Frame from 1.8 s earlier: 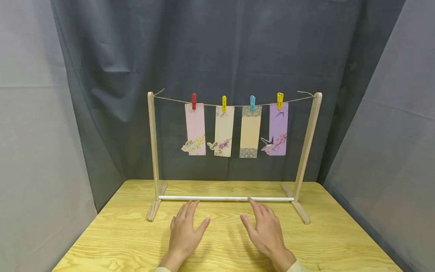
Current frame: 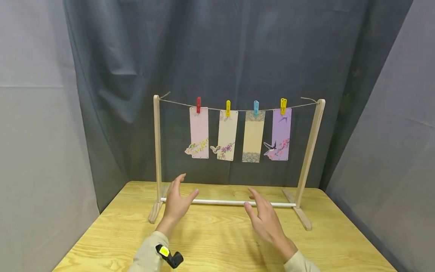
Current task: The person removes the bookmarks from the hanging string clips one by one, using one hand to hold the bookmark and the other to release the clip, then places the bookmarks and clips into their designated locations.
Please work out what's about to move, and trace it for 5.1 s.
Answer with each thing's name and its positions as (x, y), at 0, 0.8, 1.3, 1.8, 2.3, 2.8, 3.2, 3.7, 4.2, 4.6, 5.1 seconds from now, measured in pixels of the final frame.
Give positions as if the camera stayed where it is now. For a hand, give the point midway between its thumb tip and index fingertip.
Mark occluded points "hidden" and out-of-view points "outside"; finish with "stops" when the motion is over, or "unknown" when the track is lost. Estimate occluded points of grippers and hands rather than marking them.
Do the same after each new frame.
left hand: (199, 180) (194, 168) (193, 162) (192, 159) (191, 160) (197, 157) (196, 155) (197, 154) stops
right hand: (252, 193) (247, 185) (244, 180) (241, 176) (240, 173) (236, 166) (234, 160) (232, 157) (230, 151) (228, 146) (226, 140)

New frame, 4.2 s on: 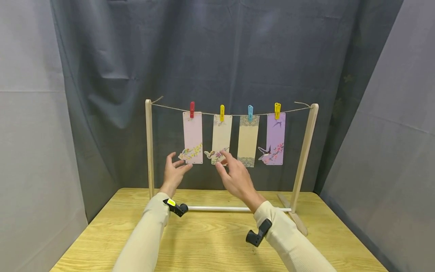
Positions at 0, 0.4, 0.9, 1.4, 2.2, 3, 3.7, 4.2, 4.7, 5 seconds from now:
right hand: (225, 156) (222, 150) (221, 144) (221, 138) (217, 128) (214, 123) (208, 115) (204, 108) (202, 108) (199, 108)

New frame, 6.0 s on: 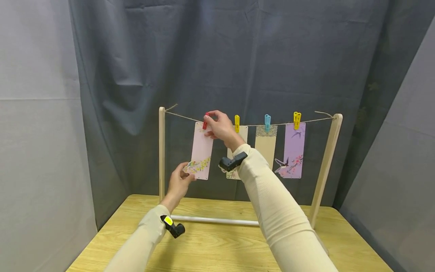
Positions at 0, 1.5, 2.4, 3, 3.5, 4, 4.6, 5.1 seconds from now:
red clothespin: (205, 122) (207, 122) (210, 119) (213, 115) (213, 115) (215, 118) (218, 122) (222, 123)
right hand: (212, 116) (215, 115) (220, 112) (226, 111) (226, 111) (228, 114) (231, 118) (236, 119)

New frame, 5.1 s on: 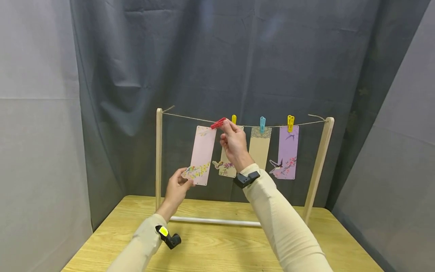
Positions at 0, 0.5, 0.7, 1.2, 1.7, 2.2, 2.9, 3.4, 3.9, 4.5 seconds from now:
pink floral bookmark: (202, 156) (201, 158) (201, 159) (199, 162) (198, 167) (195, 171) (194, 181) (191, 186) (186, 197) (182, 209)
red clothespin: (218, 124) (222, 128) (223, 129) (227, 135) (229, 140) (231, 144) (235, 150) (237, 157) (245, 171) (256, 186)
left hand: (200, 173) (198, 175) (198, 177) (196, 180) (196, 185) (193, 189) (192, 198) (188, 205) (183, 215) (179, 227)
right hand: (231, 120) (234, 123) (235, 125) (238, 130) (240, 135) (242, 140) (246, 145) (248, 152) (254, 165) (265, 179)

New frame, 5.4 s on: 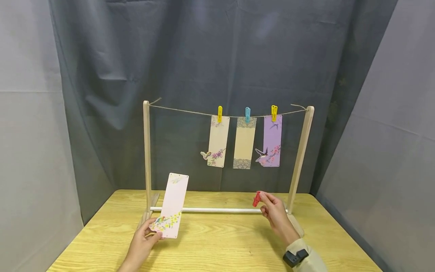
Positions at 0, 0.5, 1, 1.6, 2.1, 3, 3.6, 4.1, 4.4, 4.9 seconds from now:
pink floral bookmark: (173, 206) (172, 210) (171, 213) (172, 217) (172, 219) (171, 221) (168, 224) (169, 225) stops
red clothespin: (257, 199) (263, 208) (265, 214) (267, 215) (267, 216) (267, 218) stops
left hand: (170, 223) (168, 228) (164, 231) (166, 234) (166, 236) (167, 238) (163, 241) stops
right hand: (264, 191) (269, 199) (271, 205) (273, 207) (273, 207) (274, 207) (277, 207) (276, 209) (274, 211) (275, 213)

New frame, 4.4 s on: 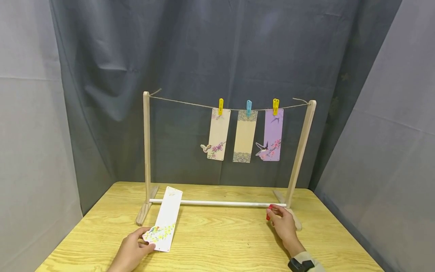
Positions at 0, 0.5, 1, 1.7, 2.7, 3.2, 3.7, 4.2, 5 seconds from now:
pink floral bookmark: (167, 219) (167, 220) (166, 222) (163, 225) (161, 228) stops
right hand: (273, 205) (274, 208) (271, 209) (272, 209) (272, 213) stops

